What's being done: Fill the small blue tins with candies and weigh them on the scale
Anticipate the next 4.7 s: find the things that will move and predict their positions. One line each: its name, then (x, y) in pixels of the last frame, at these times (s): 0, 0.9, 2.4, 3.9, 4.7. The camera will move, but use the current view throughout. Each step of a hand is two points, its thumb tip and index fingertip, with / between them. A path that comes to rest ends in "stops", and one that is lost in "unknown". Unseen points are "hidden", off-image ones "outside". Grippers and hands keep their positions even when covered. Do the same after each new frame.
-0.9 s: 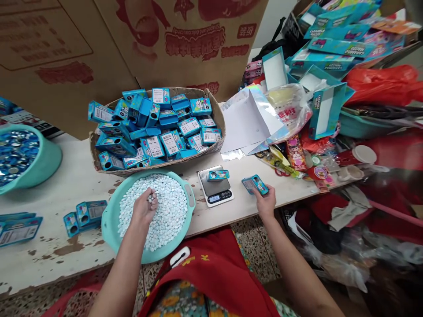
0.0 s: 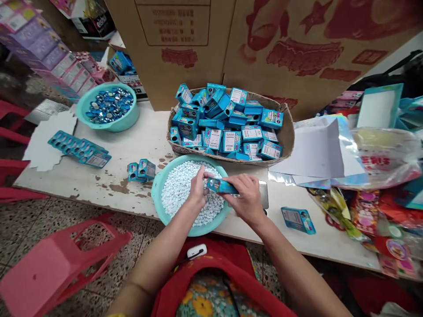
small blue tin: (221, 186) (267, 189) (271, 194) (228, 184) (110, 162)
handful of white candies: hidden (201, 177) (232, 181) (208, 188) hidden
left hand: (204, 167)/(212, 178) (201, 169)/(203, 174) (237, 172)/(237, 176) (215, 173)/(215, 175) (117, 164)/(101, 161)
right hand: (220, 192)/(221, 183) (268, 195)/(277, 189) (300, 217)/(297, 214) (232, 189)/(234, 179) (223, 143)/(239, 132)

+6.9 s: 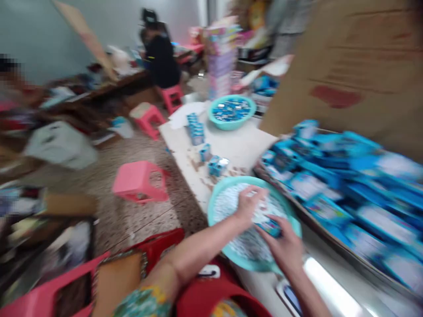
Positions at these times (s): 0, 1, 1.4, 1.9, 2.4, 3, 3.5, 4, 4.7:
small blue tin: (268, 226) (263, 217) (262, 218) (283, 235) (289, 241) (265, 223) (267, 225) (269, 226) (264, 219)
left hand: (263, 188)/(261, 193) (278, 190)/(273, 194) (280, 193)/(275, 197) (269, 200)/(269, 196) (267, 210)/(261, 209) (280, 191)/(275, 195) (287, 195)/(281, 197) (292, 195)/(285, 198) (289, 191)/(282, 194)
right hand: (257, 225)/(266, 219) (261, 216)/(270, 211) (260, 216)/(270, 210) (284, 238)/(297, 234) (290, 241)/(302, 238) (264, 222)/(274, 216) (269, 225)/(279, 220) (272, 226)/(282, 220) (267, 221)/(279, 214)

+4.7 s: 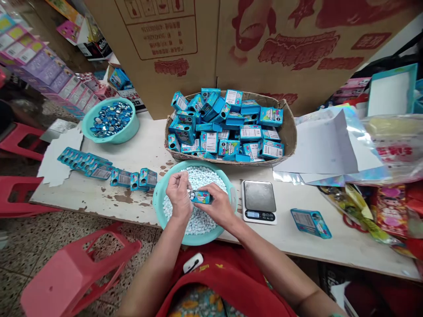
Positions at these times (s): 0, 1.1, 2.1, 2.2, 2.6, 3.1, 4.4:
small blue tin: (200, 197) (268, 190) stops
small blue tin: hidden (227, 134) (224, 203) (226, 201) (218, 199) (201, 206) (204, 198)
left hand: (186, 171)/(186, 176) (231, 143)/(223, 133) (196, 185)/(187, 180) (200, 186)/(193, 183) (194, 182)/(192, 186) (194, 181)/(192, 186) (187, 173)/(188, 177)
right hand: (196, 203)/(197, 191) (276, 193)/(294, 184) (220, 213)/(226, 197) (222, 210)/(228, 197) (214, 206)/(218, 194) (203, 189)/(209, 177) (201, 204)/(203, 191)

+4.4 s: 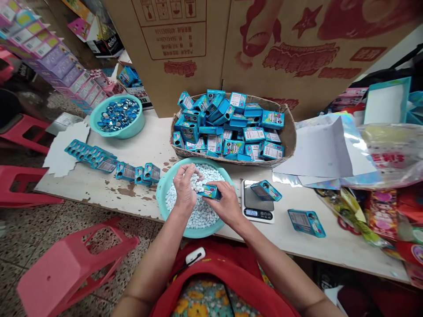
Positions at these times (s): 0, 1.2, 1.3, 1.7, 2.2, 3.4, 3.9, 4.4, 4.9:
small blue tin: (208, 191) (212, 189) (214, 188) (219, 186) (228, 188) (207, 192) (208, 194) (208, 190) (208, 194)
left hand: (194, 165)/(194, 170) (199, 164)/(200, 169) (201, 163)/(202, 167) (193, 160)/(195, 164) (211, 185)/(209, 184) (192, 167)/(191, 171) (195, 167)/(194, 175) (192, 164)/(193, 174) (196, 167)/(196, 175)
right hand: (204, 197)/(206, 185) (209, 194)/(211, 184) (209, 194)/(211, 183) (217, 193)/(221, 182) (224, 194)/(228, 183) (206, 200)/(207, 189) stops

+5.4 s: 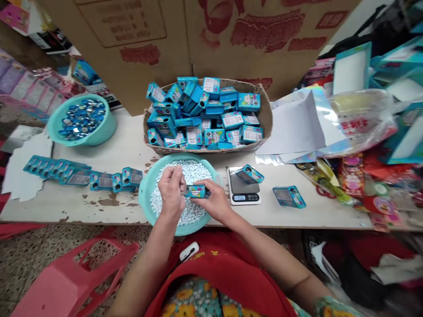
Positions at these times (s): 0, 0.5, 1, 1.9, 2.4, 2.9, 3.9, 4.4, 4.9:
small blue tin: (250, 174) (250, 174) (250, 174) (250, 174) (250, 174) (252, 175) (122, 159) stops
small blue tin: (194, 191) (258, 219) (281, 218) (288, 217) (289, 217) (284, 206) (251, 178) stops
left hand: (180, 166)/(179, 174) (201, 181)/(197, 183) (253, 168)/(260, 168) (263, 166)/(262, 167) (268, 173)/(263, 173) (258, 177)/(262, 169) (123, 159)/(115, 160) (203, 183)/(199, 181) (179, 172)/(179, 174)
right hand: (192, 199)/(192, 187) (257, 226)/(259, 214) (282, 222)/(284, 214) (289, 222)/(293, 213) (289, 220)/(294, 212) (283, 210)/(289, 202) (277, 203)/(277, 198) (270, 192)/(267, 187) (253, 183)/(262, 174)

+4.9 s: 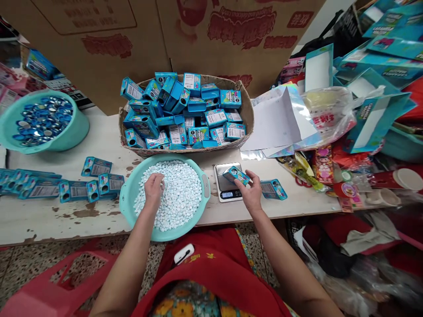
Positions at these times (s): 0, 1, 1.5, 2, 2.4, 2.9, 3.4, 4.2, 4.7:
small blue tin: (273, 189) (273, 189) (273, 189) (264, 181) (234, 177) (235, 175) (234, 176) (190, 188) (235, 174)
small blue tin: (237, 177) (224, 179) (56, 147) (75, 166) stops
left hand: (162, 175)/(163, 177) (181, 183)/(179, 173) (68, 156)/(41, 150) (86, 162)/(80, 159) (185, 183)/(180, 175) (158, 173)/(163, 174) (167, 174)/(167, 179) (164, 163)/(169, 176) (164, 145)/(162, 138)
right hand: (238, 180)/(246, 171) (220, 185)/(227, 176) (264, 185)/(292, 180) (260, 185)/(268, 182) (237, 183)/(246, 171) (264, 183)/(258, 180) (241, 179)/(247, 169) (183, 195)/(187, 182) (232, 174)/(238, 168)

